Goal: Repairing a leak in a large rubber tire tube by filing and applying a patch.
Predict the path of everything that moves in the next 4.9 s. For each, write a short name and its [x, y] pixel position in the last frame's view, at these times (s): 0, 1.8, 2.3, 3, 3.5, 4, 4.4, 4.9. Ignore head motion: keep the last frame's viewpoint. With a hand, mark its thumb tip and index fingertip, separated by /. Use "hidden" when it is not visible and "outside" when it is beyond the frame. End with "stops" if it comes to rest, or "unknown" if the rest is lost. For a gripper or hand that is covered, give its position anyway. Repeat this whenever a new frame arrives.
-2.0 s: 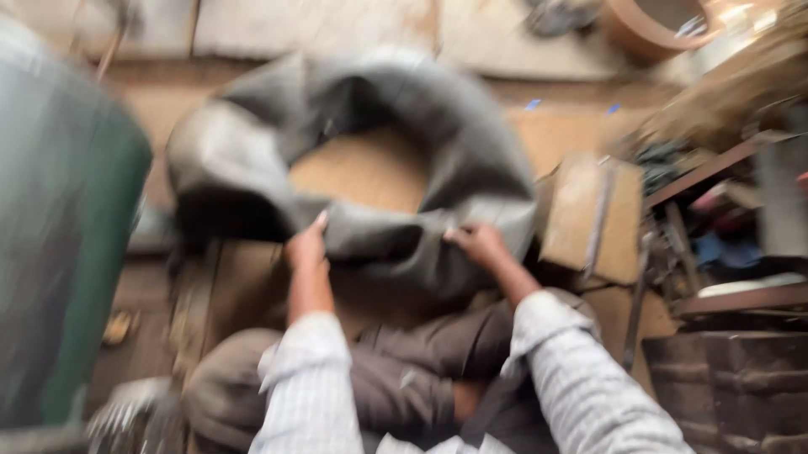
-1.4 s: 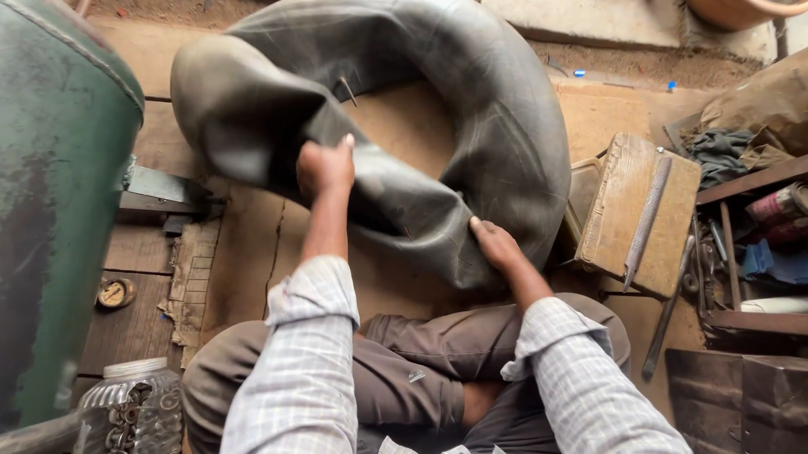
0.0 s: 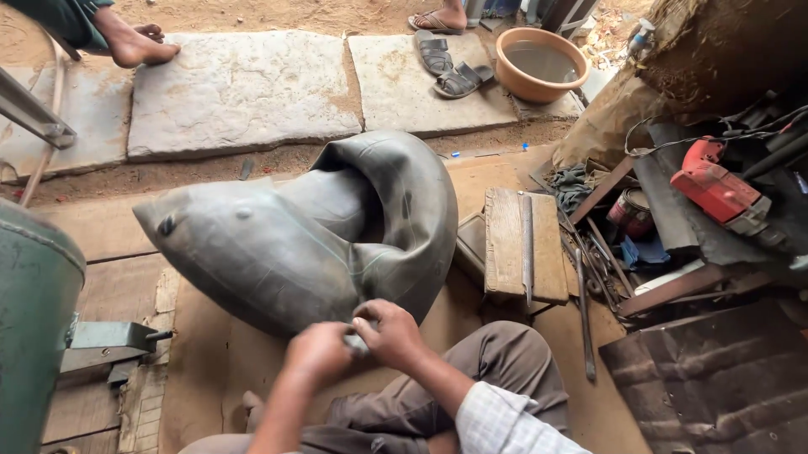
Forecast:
large gray rubber inner tube: [316, 233] [315, 229] [354, 138] [275, 35] [295, 268] [304, 260] [299, 214] [269, 250]
left hand: [356, 348]/[350, 338] [239, 233]/[252, 234] outside outside [233, 324]/[240, 315] [247, 301]/[253, 292] [297, 317]/[311, 320] [278, 358]/[300, 348]
right hand: [355, 322]/[357, 314] [428, 283]/[410, 253] unknown

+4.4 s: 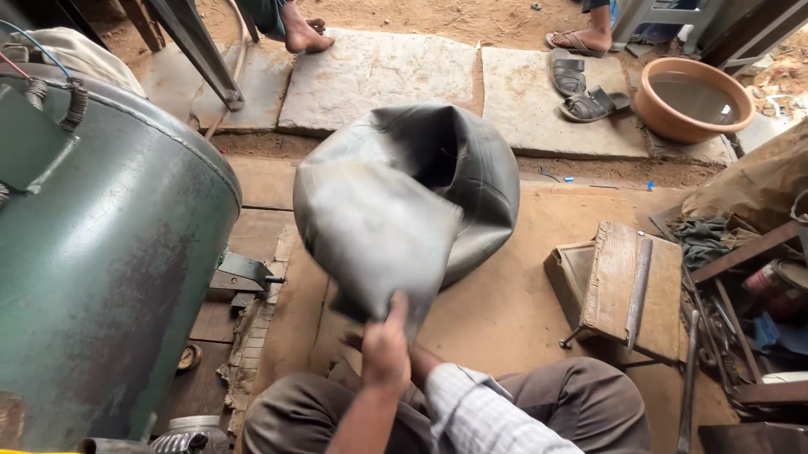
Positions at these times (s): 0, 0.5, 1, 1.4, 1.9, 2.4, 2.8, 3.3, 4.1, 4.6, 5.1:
large gray rubber inner tube: [404, 208] [372, 235] [372, 239] [381, 234] [377, 234] [368, 233] stops
long metal file: [639, 290] [639, 290] [639, 290] [639, 290] [621, 270] [654, 238] [426, 327] [436, 294] [408, 264] stops
left hand: [390, 303]/[398, 308] [361, 336]/[380, 332] [362, 337]/[382, 332] [358, 331]/[370, 327] [354, 332]/[367, 324] [354, 331]/[375, 324] [353, 333]/[372, 328] [352, 339]/[369, 334] [359, 341]/[381, 335] [365, 333]/[382, 329] [364, 333]/[380, 330]
right hand: [367, 349]/[368, 334] [398, 254]/[407, 221] [370, 305]/[372, 293] [518, 317]/[519, 312] [599, 307]/[620, 299] [654, 270]/[617, 279] [457, 359]/[452, 381] [471, 328]/[474, 339] [384, 353]/[386, 345] [395, 327]/[396, 325] [420, 298]/[419, 300]

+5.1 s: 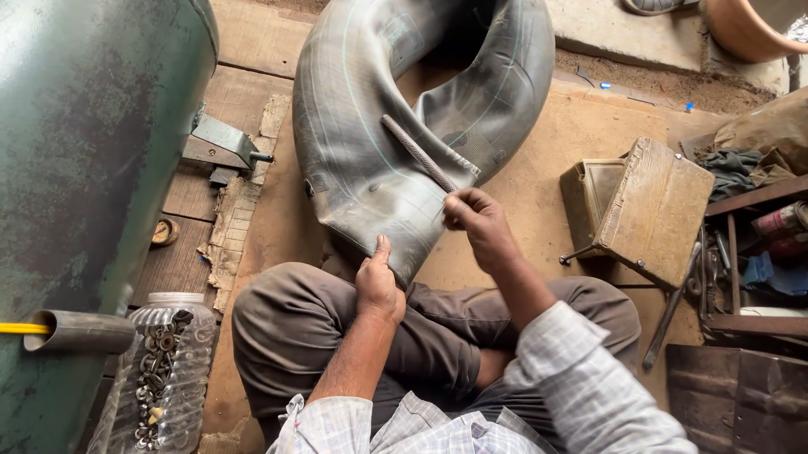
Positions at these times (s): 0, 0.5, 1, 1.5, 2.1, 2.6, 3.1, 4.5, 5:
long metal file: [429, 166] [429, 166] [421, 178] [430, 250] [448, 295] [436, 271] [420, 256] [409, 227] [411, 240]
left hand: [378, 236]/[392, 236] [375, 237]/[390, 238] [387, 242]/[392, 242] [408, 274]/[399, 258] [410, 279]/[405, 266] [408, 278]/[406, 263] [408, 280]/[408, 263] [412, 277]/[415, 266] [414, 278]/[413, 272]
right hand: [444, 208]/[441, 211] [477, 190]/[491, 170] [452, 231]/[457, 248] [449, 296]/[445, 292] [477, 342]/[471, 307] [465, 318]/[460, 284] [448, 302]/[445, 268] [433, 272]/[431, 244] [435, 283]/[434, 252]

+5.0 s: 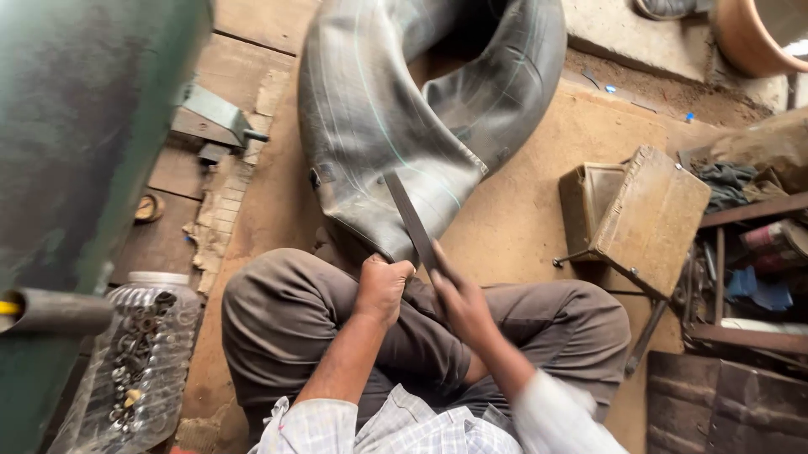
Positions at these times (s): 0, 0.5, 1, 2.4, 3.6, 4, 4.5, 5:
long metal file: [415, 230] [429, 249] [435, 269] [422, 204] [438, 267] [413, 195] [408, 195] [409, 205]
right hand: [435, 276]/[436, 244] [446, 294]/[446, 259] [451, 313]/[451, 279] [444, 265]/[443, 234] [458, 315]/[457, 279] [433, 253]/[435, 221] [428, 249]/[430, 217] [429, 260]/[431, 230]

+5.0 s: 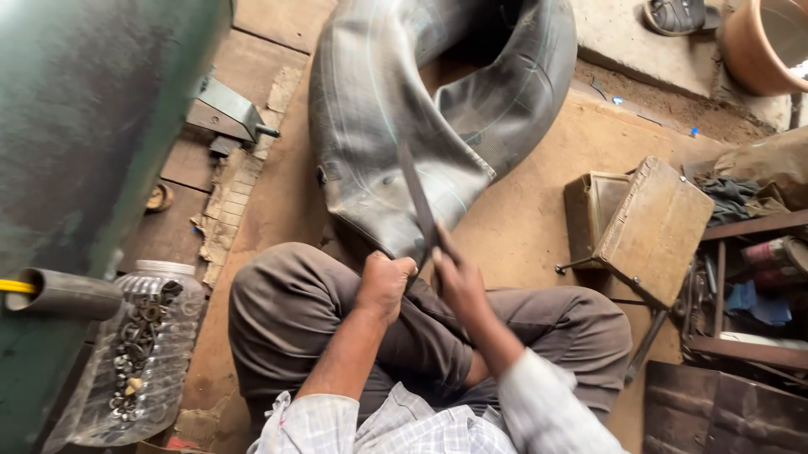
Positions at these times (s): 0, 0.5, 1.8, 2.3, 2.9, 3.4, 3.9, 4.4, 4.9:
long metal file: [419, 202] [423, 240] [405, 200] [413, 202] [413, 193] [414, 200] [417, 226] [428, 254] [441, 287]
left hand: [414, 266]/[409, 268] [412, 262]/[411, 250] [408, 263]/[410, 244] [411, 266]/[414, 249] [412, 262]/[414, 248] [416, 262]/[420, 249] stops
right hand: [437, 257]/[439, 227] [443, 296]/[444, 263] [427, 259]/[429, 226] [429, 253]/[432, 220] [434, 256]/[432, 227] [434, 258]/[437, 227] [436, 284]/[439, 251] [446, 296]/[448, 263] [461, 335]/[458, 301]

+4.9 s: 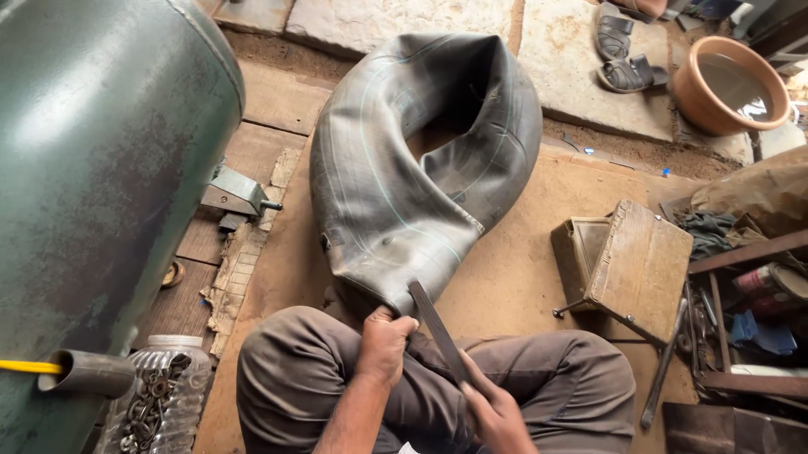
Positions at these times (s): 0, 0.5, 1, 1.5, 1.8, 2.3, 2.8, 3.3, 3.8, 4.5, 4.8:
long metal file: [442, 338] [447, 335] [444, 310] [426, 278] [423, 295] [438, 320] [446, 336] [448, 327] [447, 312] [453, 330] [424, 255]
right hand: [466, 385]/[460, 350] [469, 381]/[465, 345] [466, 357]/[461, 324] [451, 330]/[447, 300] [448, 349]/[446, 316] [458, 363]/[455, 331] [466, 385]/[462, 350] [467, 374]/[463, 340] [468, 361]/[465, 328] [469, 375]/[466, 340] [441, 313]/[440, 283]

